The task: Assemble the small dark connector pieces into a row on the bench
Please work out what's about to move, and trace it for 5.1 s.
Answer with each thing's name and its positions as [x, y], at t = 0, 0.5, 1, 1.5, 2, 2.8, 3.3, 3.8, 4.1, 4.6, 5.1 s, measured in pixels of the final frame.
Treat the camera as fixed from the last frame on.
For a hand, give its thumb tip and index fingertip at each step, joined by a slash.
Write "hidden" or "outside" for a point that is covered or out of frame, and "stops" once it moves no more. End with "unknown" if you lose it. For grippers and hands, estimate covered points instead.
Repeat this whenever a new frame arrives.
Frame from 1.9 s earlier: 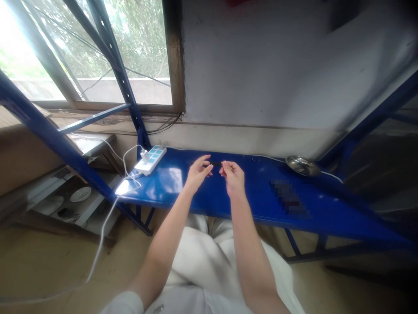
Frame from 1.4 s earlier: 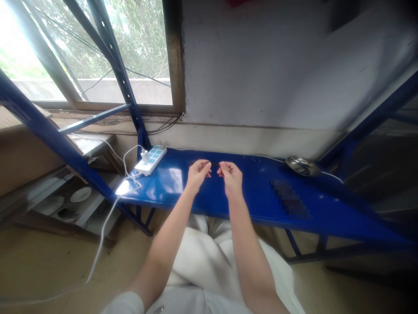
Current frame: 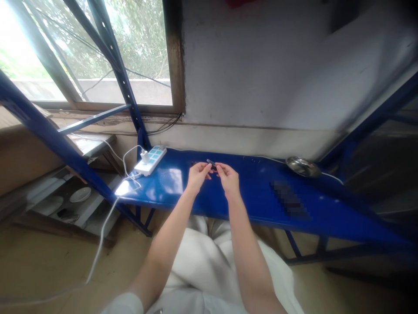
small dark connector piece: [213, 166] [212, 165] [213, 167] [216, 170] [230, 160] stops
left hand: [212, 165]/[211, 167] [210, 165]/[211, 166] [211, 168]/[212, 169] [213, 173]/[215, 170] [202, 179]/[204, 181] stops
right hand: [217, 166]/[216, 165] [212, 170]/[212, 170] [212, 172]/[212, 173] [214, 175]/[217, 178] [231, 161]/[231, 163] [228, 165]/[229, 165] [231, 167]/[229, 166] [231, 166]/[229, 166] [212, 171]/[213, 167] [209, 171]/[210, 169] [214, 170]/[213, 169]

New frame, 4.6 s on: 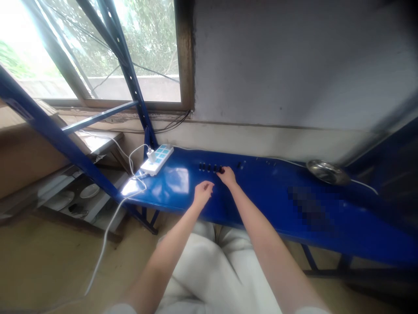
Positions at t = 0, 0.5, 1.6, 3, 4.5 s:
small dark connector piece: [220, 170] [226, 170] [227, 171] [229, 171] [240, 169]
left hand: [211, 185]/[214, 186] [212, 185]/[215, 187] [223, 169]/[222, 164] [227, 171]/[231, 168] [211, 186]/[213, 188]
right hand: [218, 173]/[220, 171] [224, 172]/[223, 171] [233, 170]/[230, 168] [225, 176]/[224, 176] [239, 171]/[240, 171]

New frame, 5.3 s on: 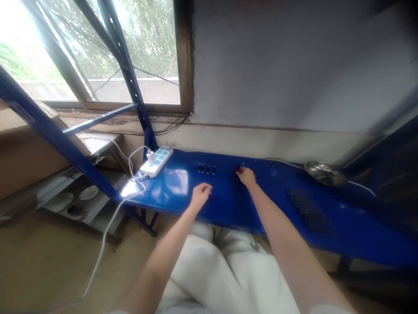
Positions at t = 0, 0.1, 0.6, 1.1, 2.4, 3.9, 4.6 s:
small dark connector piece: [214, 170] [214, 170] [214, 170] [214, 170] [214, 168] [226, 173] [242, 166]
left hand: [209, 187]/[212, 189] [209, 187]/[213, 189] [209, 187]/[212, 189] [209, 186]/[211, 187] [216, 176]/[216, 167] [222, 170]/[224, 175] [213, 167]/[214, 174]
right hand: [238, 173]/[238, 173] [240, 173]/[239, 173] [240, 172]/[241, 173] [239, 174]/[242, 173] [235, 182]/[233, 182] [235, 165]/[235, 182] [253, 163]/[245, 177]

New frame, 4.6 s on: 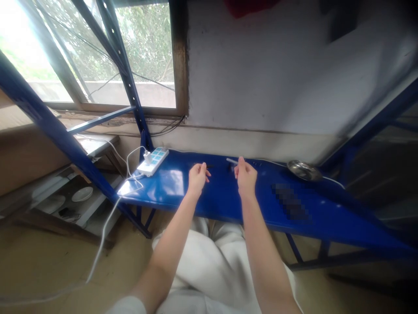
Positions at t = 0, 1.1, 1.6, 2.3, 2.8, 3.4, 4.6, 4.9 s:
small dark connector piece: [232, 161] [220, 170] [232, 170] stops
left hand: [207, 163]/[208, 170] [205, 168]/[207, 172] [206, 180]/[206, 186] [206, 180]/[207, 187] [206, 180]/[207, 187] [205, 180]/[206, 187] [207, 174]/[202, 162] [208, 174]/[202, 162]
right hand: [240, 158]/[235, 172] [218, 171]/[220, 174] [230, 172]/[231, 173] [229, 172]/[229, 173] [233, 173]/[233, 174] [231, 174]/[234, 173] [231, 179]/[229, 176] [231, 179]/[229, 176]

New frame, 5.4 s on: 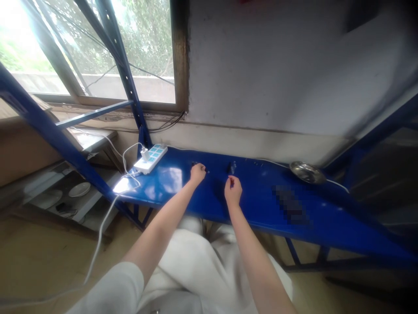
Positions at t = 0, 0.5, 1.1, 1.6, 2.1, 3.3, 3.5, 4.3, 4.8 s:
small dark connector piece: [206, 170] [216, 167] [215, 163] [214, 162] [213, 163] [212, 165] [211, 166] [215, 170] [226, 176]
left hand: [204, 168]/[206, 169] [210, 165]/[212, 164] [210, 161]/[211, 160] [209, 158]/[208, 167] [207, 157]/[206, 162] [212, 164]/[209, 166] [213, 164]/[209, 167] [200, 170]/[199, 172] [200, 181]/[200, 183]
right hand: [229, 179]/[228, 177] [225, 169]/[220, 175] [221, 157]/[221, 170] [221, 159]/[221, 171] [218, 163]/[218, 165] [210, 169]/[211, 169] [210, 168]/[211, 170] [213, 170]/[216, 172] [225, 177]/[227, 178]

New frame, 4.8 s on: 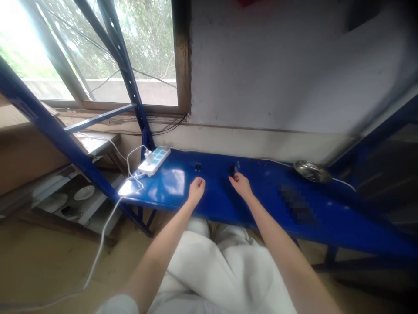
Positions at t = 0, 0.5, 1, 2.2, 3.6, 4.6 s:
left hand: [205, 182]/[204, 184] [204, 182]/[204, 184] [203, 182]/[204, 184] [203, 182]/[204, 184] [205, 177]/[200, 164] [202, 171]/[203, 168]

